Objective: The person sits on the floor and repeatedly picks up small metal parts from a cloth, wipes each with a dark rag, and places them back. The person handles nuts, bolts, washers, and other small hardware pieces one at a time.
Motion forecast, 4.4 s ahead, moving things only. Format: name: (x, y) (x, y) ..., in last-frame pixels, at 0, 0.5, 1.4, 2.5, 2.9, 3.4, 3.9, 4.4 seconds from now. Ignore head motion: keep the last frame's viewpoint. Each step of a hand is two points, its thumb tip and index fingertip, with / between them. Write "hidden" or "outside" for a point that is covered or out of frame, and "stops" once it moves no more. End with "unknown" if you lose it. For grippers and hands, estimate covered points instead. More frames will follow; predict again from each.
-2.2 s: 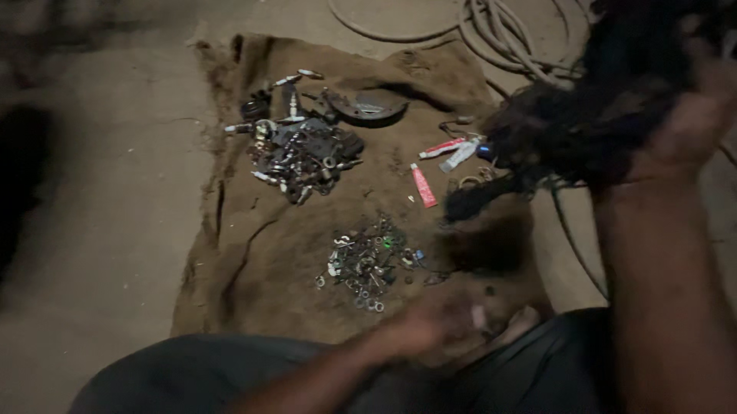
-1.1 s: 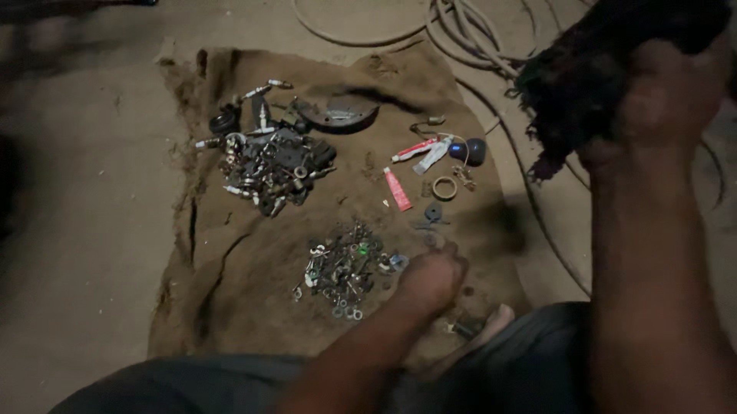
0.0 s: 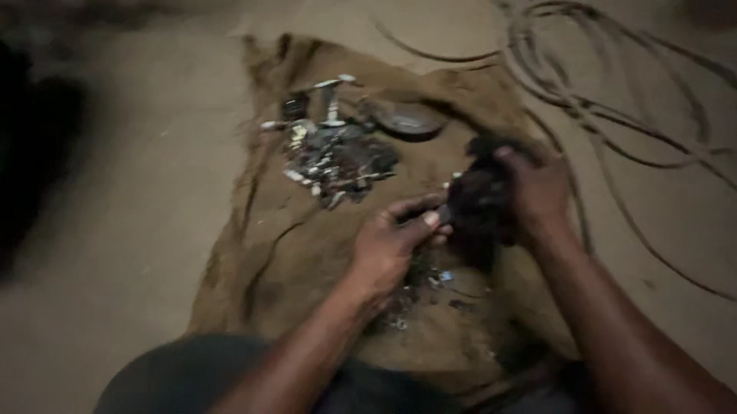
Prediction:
dark rag: (481, 198) (440, 201) (429, 184) (648, 133) (680, 126) (705, 135) (613, 132) (437, 220)
thick black round disc: (487, 236) (487, 236) (487, 236) (487, 236) (487, 236) (458, 220) (427, 203) (384, 203)
left hand: (426, 218)/(433, 204) (420, 222)/(424, 199) (392, 199)/(404, 193) (330, 191)/(317, 184) (347, 193)/(317, 170) (472, 236)/(465, 233) (429, 218)/(426, 199) (406, 217)/(400, 197)
right hand: (486, 152)/(487, 142) (442, 178)/(452, 163) (432, 204)/(429, 182) (680, 112)/(640, 97) outside/(690, 89) outside (659, 100)/(654, 82) (430, 200)/(434, 185)

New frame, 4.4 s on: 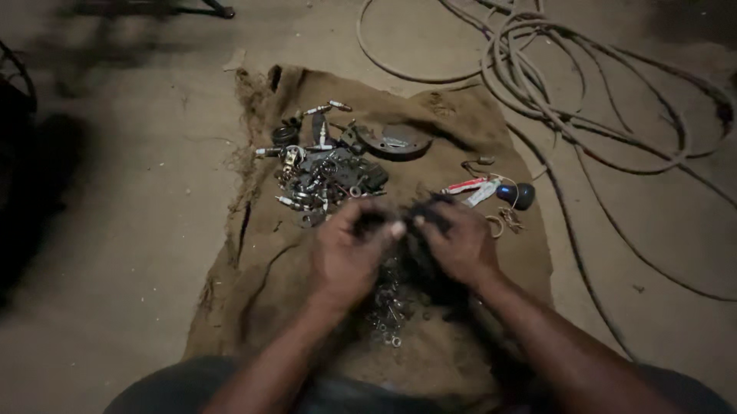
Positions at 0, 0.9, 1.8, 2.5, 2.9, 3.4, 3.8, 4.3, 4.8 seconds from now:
dark rag: (428, 236) (416, 193) (402, 231) (408, 213) (481, 206) (505, 180) (508, 172) (528, 163) (523, 167)
thick black round disc: (374, 222) (389, 234) hidden hidden hidden hidden hidden hidden hidden
left hand: (397, 234)/(391, 215) (385, 223)/(392, 212) (384, 234)/(391, 220) (382, 235)/(385, 226) (339, 208)/(336, 203) (315, 197)/(303, 194) (377, 289)/(363, 260) (378, 294)/(388, 273) (397, 293)/(398, 276)
right hand: (420, 216)/(424, 202) (420, 233)/(421, 211) (406, 241)/(412, 214) (415, 230)/(416, 209) (501, 160)/(505, 152) (536, 141)/(527, 134) (542, 134)/(531, 129) (567, 129)/(558, 124) (556, 123)/(546, 122)

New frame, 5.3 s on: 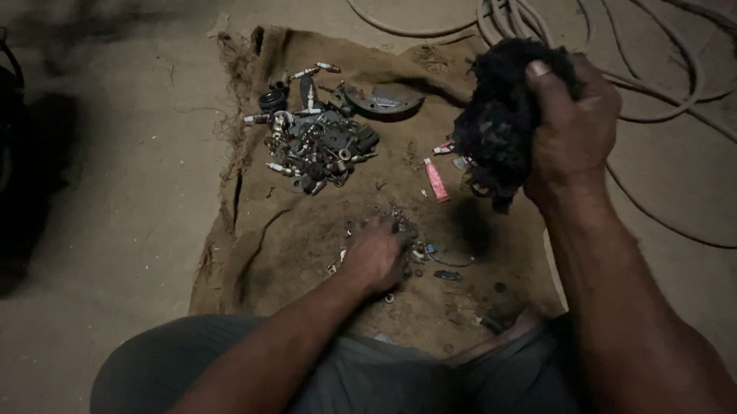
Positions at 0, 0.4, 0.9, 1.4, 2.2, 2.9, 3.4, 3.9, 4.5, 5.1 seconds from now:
dark rag: (503, 117) (496, 124) (486, 129) (357, 197) (377, 206) (426, 195) (367, 201) (508, 130) (634, 106) (599, 105)
small thin metal fastener: hidden (401, 229) (384, 205) hidden hidden (355, 185) (350, 180) (345, 176) hidden hidden
small dull metal piece: hidden hidden hidden hidden hidden hidden hidden (411, 158) (414, 160) (397, 145)
left hand: (408, 260)/(408, 234) (405, 236)/(403, 227) (378, 215)/(379, 204) (360, 212)/(360, 214) (368, 202)/(366, 190) (353, 185)/(361, 165) (356, 197)/(362, 185) (343, 181)/(351, 174) (405, 169)/(410, 162) (396, 139)/(395, 146)
right hand: (536, 71)/(530, 69) (527, 75)/(519, 73) (511, 86)/(501, 81) (381, 227)/(366, 177) (386, 223)/(386, 188) (416, 176)/(420, 158) (397, 217)/(376, 189) (554, 82)/(536, 81) (715, 95)/(676, 94) (686, 40)/(635, 50)

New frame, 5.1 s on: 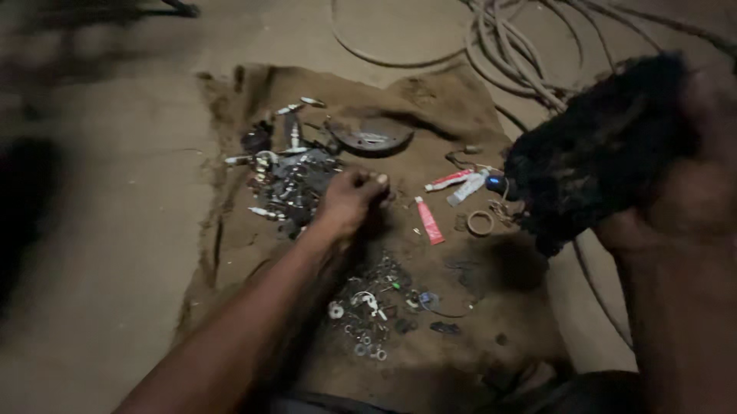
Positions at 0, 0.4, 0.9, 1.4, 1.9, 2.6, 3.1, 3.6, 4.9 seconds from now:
dark rag: (599, 155) (463, 210) (400, 258) (502, 175) (670, 140) (469, 192) (417, 218) (473, 188) (514, 166)
small dull metal piece: (386, 187) (352, 245) (356, 252) hidden hidden hidden hidden hidden hidden
short coil spring: (461, 222) (461, 222) (461, 222) (461, 222) (461, 222) (362, 225) (358, 230) (321, 225) hidden
left hand: (385, 177)/(385, 184) (348, 240)/(354, 225) (380, 251)/(377, 235) (316, 193)/(308, 183) (438, 213)/(441, 201) (366, 239)/(368, 235) (369, 239)/(362, 219) (334, 239)/(325, 217) (371, 270)/(361, 254)
right hand: (692, 90)/(635, 99) (498, 142)/(474, 143) (396, 233)/(400, 210) (524, 133)/(521, 115) outside/(694, 133) (467, 177)/(479, 154) (397, 217)/(403, 198) (487, 140)/(494, 127) (542, 118)/(535, 102)

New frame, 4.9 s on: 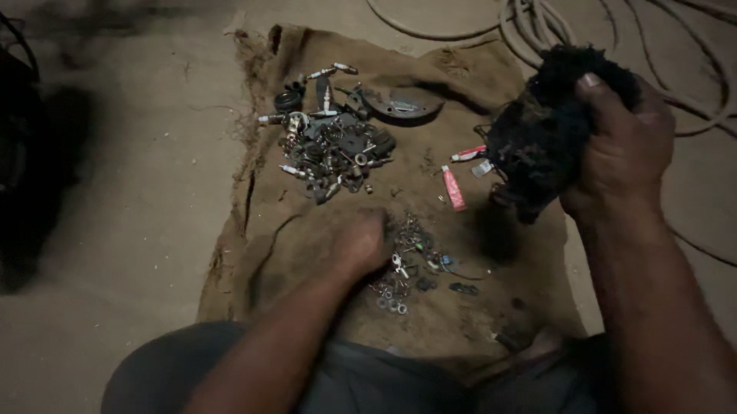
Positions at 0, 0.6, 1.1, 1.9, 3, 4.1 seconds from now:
dark rag: (550, 129) (549, 128) (541, 133) (519, 143) (437, 198) (503, 150)
small dark nut: hidden hidden (406, 239) (405, 204) (390, 197) hidden
left hand: (389, 236)/(380, 221) (394, 243)/(396, 230) (405, 257)/(406, 242) (403, 205)/(405, 199) (387, 201)/(373, 154) (387, 238)/(389, 230)
right hand: (586, 80)/(579, 66) (583, 82)/(580, 70) (575, 83)/(573, 75) (545, 97)/(535, 84) (434, 184)/(446, 149) (506, 123)/(521, 102)

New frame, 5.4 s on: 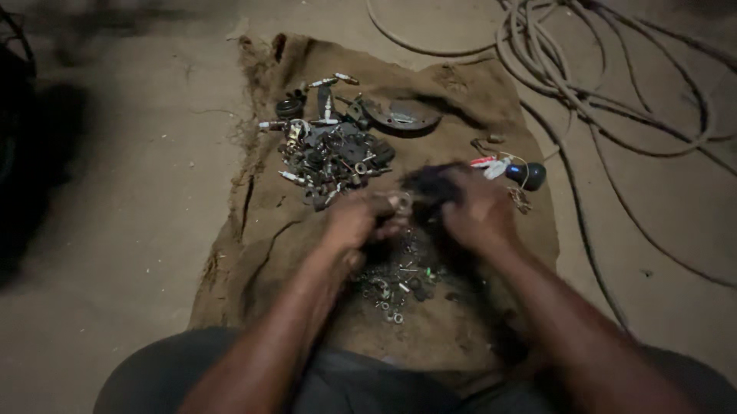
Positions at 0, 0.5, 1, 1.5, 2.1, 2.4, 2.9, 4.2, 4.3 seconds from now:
dark rag: (435, 198) (411, 209) (399, 227) (423, 203) (482, 179) (521, 150) (531, 149) (460, 183) (397, 209)
silver ring washer: (403, 202) (395, 213) (402, 213) (407, 213) (350, 181) hidden hidden hidden hidden
dark metal bolt: hidden hidden hidden hidden hidden hidden hidden (398, 206) (382, 221)
left hand: (390, 201)/(399, 201) (385, 201)/(389, 195) (389, 214)/(396, 206) (392, 209)/(395, 209) (346, 180)/(340, 180) (341, 221)/(331, 217) (384, 283)/(373, 245) (384, 209)/(390, 214) (380, 225)/(386, 232)
right hand: (449, 200)/(445, 173) (432, 217)/(427, 183) (411, 231)/(408, 198) (429, 204)/(430, 171) (484, 171)/(488, 138) (524, 145)/(530, 109) (541, 143)/(551, 103) (458, 184)/(461, 149) (426, 215)/(421, 177)

